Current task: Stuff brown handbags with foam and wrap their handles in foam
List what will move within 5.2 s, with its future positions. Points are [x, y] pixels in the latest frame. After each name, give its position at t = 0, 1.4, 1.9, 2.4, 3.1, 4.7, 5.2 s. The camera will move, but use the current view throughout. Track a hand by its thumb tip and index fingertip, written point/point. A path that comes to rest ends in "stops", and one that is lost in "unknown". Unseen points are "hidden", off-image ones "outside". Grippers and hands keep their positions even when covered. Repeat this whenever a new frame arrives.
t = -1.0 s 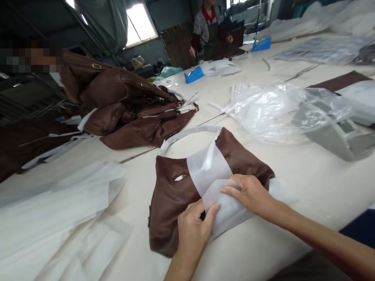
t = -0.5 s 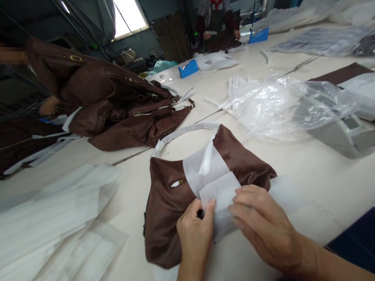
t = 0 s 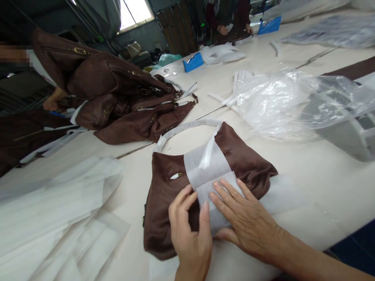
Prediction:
piece of clear tape: hidden outside outside outside [216, 173] hidden hidden
right hand: [216, 234]/[211, 196] outside outside outside [223, 173]/[227, 173] outside outside

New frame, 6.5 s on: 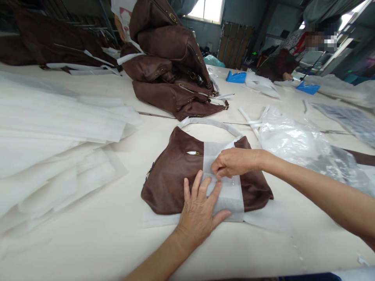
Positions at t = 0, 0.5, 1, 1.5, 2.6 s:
piece of clear tape: [214, 173] [212, 176] [204, 170] hidden hidden
left hand: [226, 210]/[220, 184] [227, 211]/[221, 185] [228, 211]/[220, 185] [227, 212]/[220, 187] [219, 175]/[222, 154]
right hand: [221, 177]/[226, 181] [220, 181]/[223, 183] [208, 172]/[208, 171] [220, 186]/[215, 165] [233, 172]/[227, 151]

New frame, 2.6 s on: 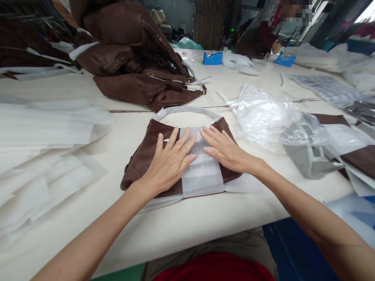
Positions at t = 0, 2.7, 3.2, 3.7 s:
brown leather handbag: [185, 158] outside outside outside
wide white foam strip: [200, 162] [359, 141] [353, 142] [353, 142]
right hand: [204, 151]/[199, 134] outside outside [250, 160]/[240, 156]

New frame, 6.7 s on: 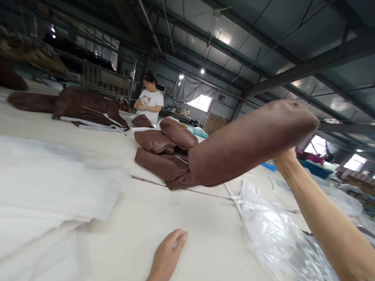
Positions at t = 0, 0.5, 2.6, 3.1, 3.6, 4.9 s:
brown leather handbag: [249, 144] outside outside outside outside outside
left hand: [186, 235]/[187, 243] [167, 221]/[175, 221] unknown
right hand: [279, 127]/[269, 129] outside [227, 239]/[204, 213] outside outside [238, 249]/[235, 252]

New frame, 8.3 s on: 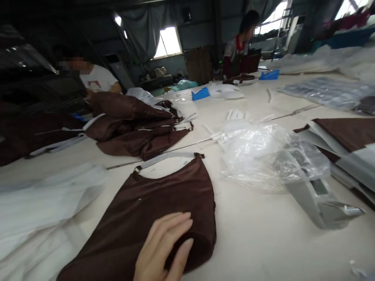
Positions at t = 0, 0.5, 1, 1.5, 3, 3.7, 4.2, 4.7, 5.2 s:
brown leather handbag: hidden [125, 238] [124, 255] [122, 270] [127, 227] [124, 216] [115, 229] [100, 255] [101, 257]
small white foam piece: hidden hidden hidden hidden hidden hidden [269, 172] [256, 217] [207, 205]

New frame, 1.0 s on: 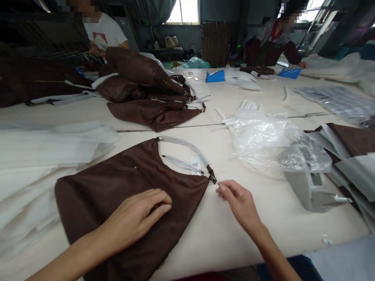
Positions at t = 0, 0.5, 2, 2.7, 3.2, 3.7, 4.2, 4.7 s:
brown leather handbag: [143, 199] [139, 211] [146, 179] [143, 171] [135, 179] [124, 194] [127, 196] [128, 199]
small white foam piece: hidden hidden hidden hidden [273, 160] [258, 190] [216, 175] [208, 175]
right hand: [219, 188]/[215, 190] [207, 164]/[208, 161] [257, 165]/[254, 162] [240, 156]/[251, 145] [268, 167]/[265, 160] [263, 196]/[268, 192] [215, 170]/[215, 170] [208, 176]/[207, 175]

